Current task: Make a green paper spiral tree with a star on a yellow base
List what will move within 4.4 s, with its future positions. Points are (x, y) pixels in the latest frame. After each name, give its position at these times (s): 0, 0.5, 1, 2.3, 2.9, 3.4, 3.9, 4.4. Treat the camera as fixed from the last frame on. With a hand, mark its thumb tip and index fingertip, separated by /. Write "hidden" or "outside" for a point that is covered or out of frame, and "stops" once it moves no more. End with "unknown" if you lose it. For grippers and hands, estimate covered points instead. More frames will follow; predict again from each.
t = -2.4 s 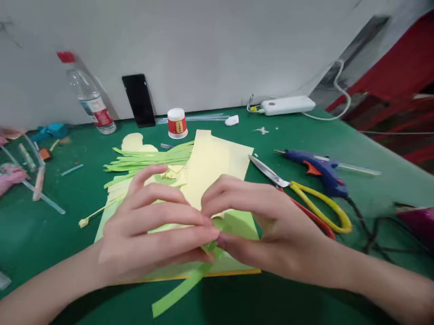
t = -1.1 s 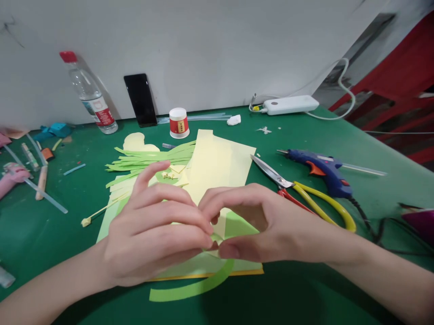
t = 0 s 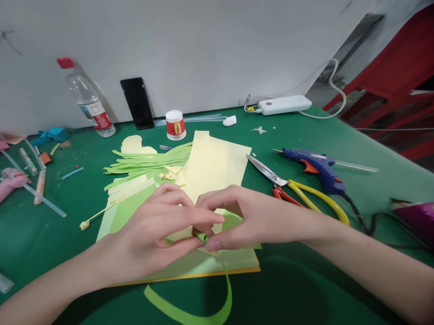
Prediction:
green paper strip coil: (203, 237) (199, 235) (199, 235) (204, 239) (197, 240) (202, 234) (195, 235) (206, 247)
left hand: (201, 233)/(221, 225) (202, 233)/(221, 223) (204, 234)/(220, 224) (204, 234)/(224, 229) (209, 233)/(221, 222) (202, 231)/(221, 219) (206, 229)/(220, 221) (200, 242)/(232, 234)
right hand: (203, 255)/(205, 243) (195, 251)/(203, 244) (197, 255)/(205, 246) (205, 251)/(205, 243) (198, 254)/(203, 248) (210, 258)/(208, 239) (196, 254)/(206, 244) (207, 263)/(210, 257)

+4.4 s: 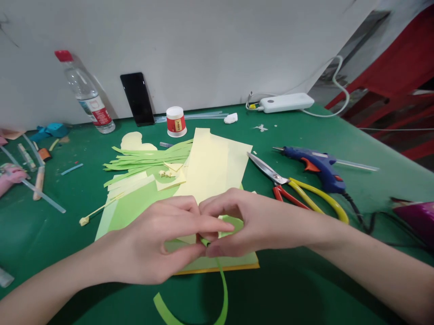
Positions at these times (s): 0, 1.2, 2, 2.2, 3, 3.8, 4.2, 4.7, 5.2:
green paper strip coil: (205, 243) (198, 234) (220, 262) (203, 241) (213, 230) (200, 232) (202, 231) (197, 225) (198, 226)
left hand: (200, 239)/(232, 230) (204, 233)/(223, 222) (226, 253)/(241, 249) (208, 234)/(227, 229) (207, 227)/(211, 222) (200, 215)/(200, 230) (201, 226)/(215, 238) (197, 216)/(201, 224) (202, 223)/(205, 229)
right hand: (206, 259)/(209, 254) (210, 255)/(208, 242) (221, 271)/(227, 256) (206, 254)/(210, 245) (210, 243)/(204, 235) (193, 247)/(196, 236) (198, 244)/(204, 241) (192, 238)/(196, 231) (196, 239)/(197, 230)

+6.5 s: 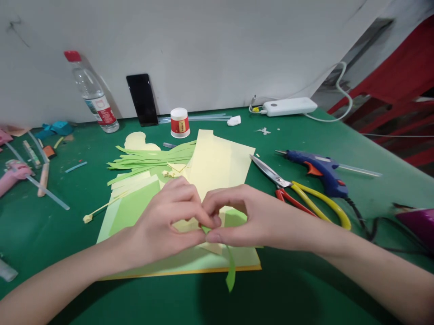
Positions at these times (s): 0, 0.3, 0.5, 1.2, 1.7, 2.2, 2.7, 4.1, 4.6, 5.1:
green paper strip coil: (207, 230) (205, 229) (210, 241) (209, 235) (218, 257) (211, 237) (207, 244) (205, 237) (207, 246) (210, 245)
left hand: (217, 227)/(213, 234) (218, 229)/(215, 231) (218, 239)/(223, 243) (213, 231)/(218, 240) (212, 240)/(219, 257) (210, 226)/(209, 235) (214, 226)/(210, 229) (208, 220)/(209, 236) (214, 235)/(218, 248) (213, 239)/(220, 251)
right hand: (204, 242)/(208, 235) (204, 237)/(207, 235) (212, 249)/(217, 246) (206, 239)/(205, 228) (220, 189)/(200, 204) (197, 250)/(200, 235) (197, 241)/(204, 238) (197, 248)/(203, 239) (202, 257)/(209, 248) (204, 256)/(218, 251)

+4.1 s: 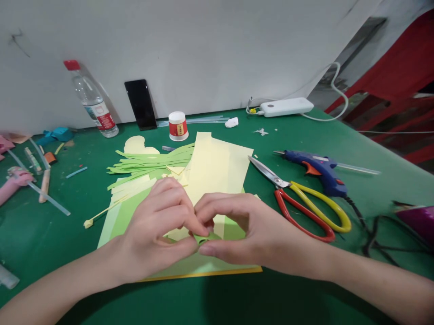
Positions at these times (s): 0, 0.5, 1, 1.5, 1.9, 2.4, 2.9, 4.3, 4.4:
green paper strip coil: (202, 240) (205, 249) (208, 248) (208, 250) (206, 249) (207, 243) (201, 240) (196, 229) (196, 230)
left hand: (205, 223)/(206, 239) (211, 238)/(216, 251) (211, 242)/(218, 254) (206, 239)/(221, 255) (214, 248)/(222, 258) (209, 243)/(219, 250) (201, 229)/(201, 240) (202, 221)/(204, 230) (202, 221)/(204, 230)
right hand: (195, 252)/(200, 243) (200, 260)/(207, 251) (202, 259)/(216, 254) (209, 258)/(221, 254) (207, 259)/(217, 253) (205, 254)/(215, 248) (200, 250)/(200, 244) (198, 234)/(197, 229) (199, 232)/(198, 228)

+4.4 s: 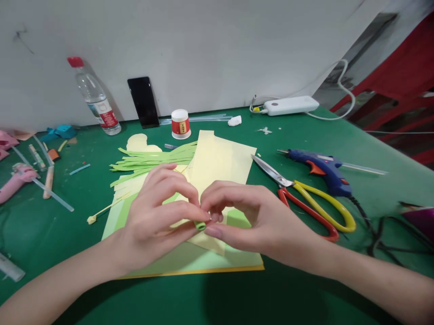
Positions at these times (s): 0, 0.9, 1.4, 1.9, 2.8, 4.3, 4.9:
green paper strip coil: (200, 226) (206, 196) (203, 203) (213, 190) (203, 198) (224, 181) (182, 258)
left hand: (206, 217)/(208, 226) (203, 202)/(197, 224) (194, 192)/(187, 213) (183, 185)/(192, 166) (214, 206)/(203, 175) (173, 167)/(180, 158) (210, 198)/(214, 201)
right hand: (203, 228)/(202, 224) (216, 198)/(210, 185) (214, 206)/(197, 184) (213, 202)/(208, 185) (213, 202)/(207, 195) (241, 189)/(249, 192) (222, 196)/(220, 207)

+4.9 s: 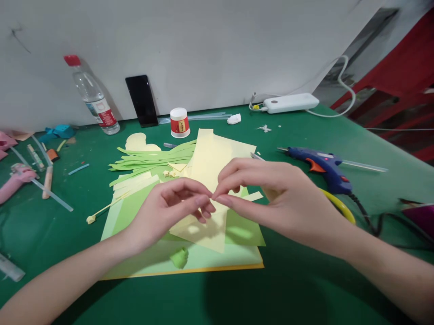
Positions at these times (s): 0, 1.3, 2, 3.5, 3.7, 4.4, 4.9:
green paper strip coil: (180, 258) (208, 193) (202, 214) (222, 180) (208, 222) (199, 201) (201, 170)
left hand: (208, 198)/(212, 201) (202, 207)/(208, 204) (211, 217)/(226, 227) (185, 251)/(180, 246) (175, 171)/(198, 170) (209, 207)/(218, 218) (187, 181)/(192, 171)
right hand: (220, 195)/(218, 206) (212, 195)/(204, 191) (201, 184)/(191, 198) (238, 160)/(239, 167) (228, 189)/(224, 201) (221, 187)/(220, 195) (244, 154)/(242, 159)

